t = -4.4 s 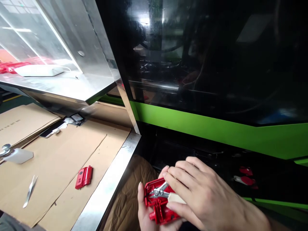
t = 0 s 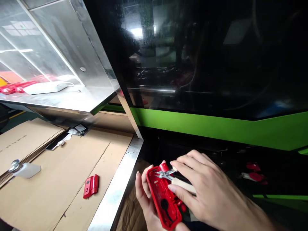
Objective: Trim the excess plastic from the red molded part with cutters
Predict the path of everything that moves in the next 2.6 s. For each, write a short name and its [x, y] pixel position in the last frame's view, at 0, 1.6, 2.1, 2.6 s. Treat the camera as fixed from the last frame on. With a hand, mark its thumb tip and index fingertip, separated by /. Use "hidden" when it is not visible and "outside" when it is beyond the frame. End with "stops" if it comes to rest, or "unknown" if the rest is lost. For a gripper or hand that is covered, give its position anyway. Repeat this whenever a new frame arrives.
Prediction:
red molded plastic part: [165, 196] hidden [174, 197] [153, 185]
cutters with cream handles: [176, 180] [170, 191] [180, 174] [189, 178]
right hand: [174, 181]/[169, 170] [170, 190]/[170, 189] [175, 184]/[176, 173] [184, 178]/[185, 177]

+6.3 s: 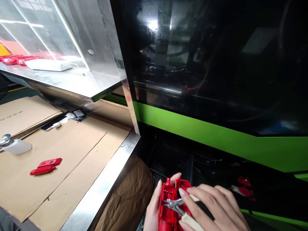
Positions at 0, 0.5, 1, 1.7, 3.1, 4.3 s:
red molded plastic part: [173, 205] [172, 201] [171, 199] [173, 201] [176, 202] [163, 186]
cutters with cream handles: hidden hidden [187, 205] [193, 190] [183, 191] [191, 216]
left hand: [162, 180]/[180, 172] [163, 177]/[179, 171] [159, 174]/[175, 168] [161, 185]/[156, 165] [160, 198]/[164, 176] [156, 174]/[161, 169]

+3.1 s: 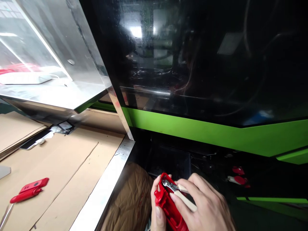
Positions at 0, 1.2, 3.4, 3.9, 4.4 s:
red molded plastic part: [169, 205] [160, 190] [164, 230] [166, 222] [159, 213]
cutters with cream handles: [179, 192] [188, 216] hidden outside outside
left hand: [156, 203]/[159, 179] [152, 179]/[157, 173] [157, 198]/[178, 198] [153, 191]/[174, 185] [144, 208]/[152, 179]
right hand: [178, 190]/[178, 186] [192, 199]/[189, 201] unknown

